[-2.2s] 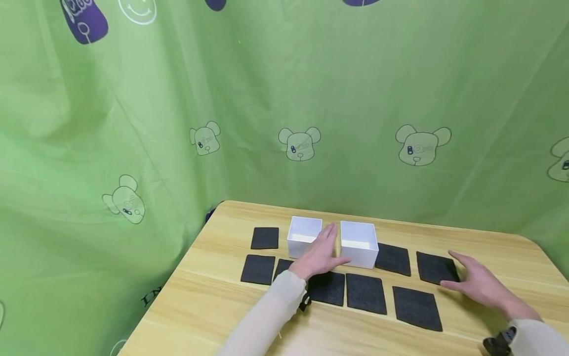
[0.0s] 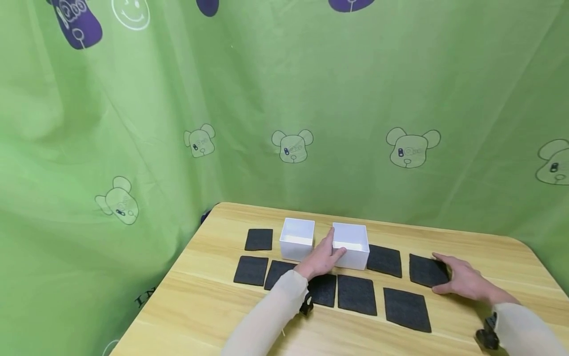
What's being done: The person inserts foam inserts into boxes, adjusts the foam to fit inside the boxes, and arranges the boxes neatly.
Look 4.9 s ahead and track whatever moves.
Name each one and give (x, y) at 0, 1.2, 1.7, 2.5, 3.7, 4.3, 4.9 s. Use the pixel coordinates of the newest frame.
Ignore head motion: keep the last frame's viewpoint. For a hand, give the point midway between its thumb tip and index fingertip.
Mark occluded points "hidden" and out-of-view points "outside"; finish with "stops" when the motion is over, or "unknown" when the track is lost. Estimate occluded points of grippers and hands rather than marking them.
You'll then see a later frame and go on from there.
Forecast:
black square foam insert: (429, 272) (431, 269) (430, 264) (413, 247) (370, 235) (357, 236) (353, 237)
right hand: (442, 268) (444, 268) (444, 261) (430, 244) (385, 233) (372, 234) (366, 237)

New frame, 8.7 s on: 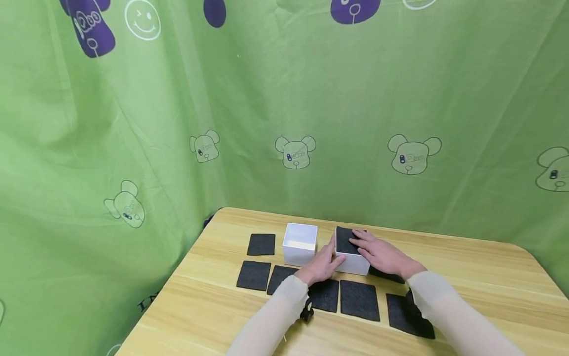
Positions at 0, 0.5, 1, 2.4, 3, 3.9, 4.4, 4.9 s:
right hand: (366, 244) (365, 244) (363, 245) (368, 251) (370, 252) (374, 255) stops

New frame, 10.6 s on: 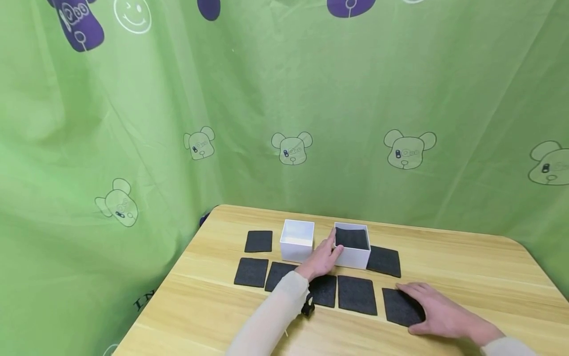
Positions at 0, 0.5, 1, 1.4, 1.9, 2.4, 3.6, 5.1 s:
black square foam insert: (403, 308) (403, 303) (404, 290) (397, 264) (376, 241) (360, 235) (351, 235) (350, 236)
right hand: (411, 303) (411, 299) (412, 286) (405, 261) (385, 240) (370, 233) (363, 233) (370, 236)

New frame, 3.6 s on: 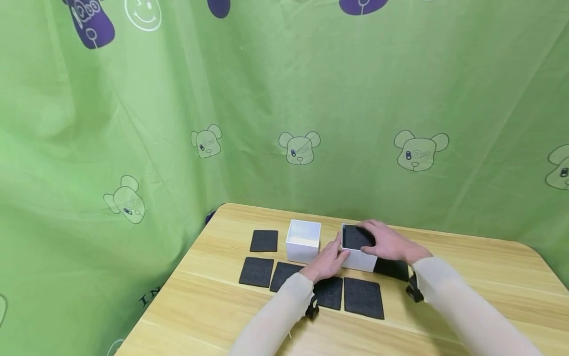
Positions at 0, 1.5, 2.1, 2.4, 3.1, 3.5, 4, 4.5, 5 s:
right hand: (370, 235) (378, 239) (381, 239) (383, 240) (385, 240) (383, 241) (380, 248) (381, 252) (376, 251)

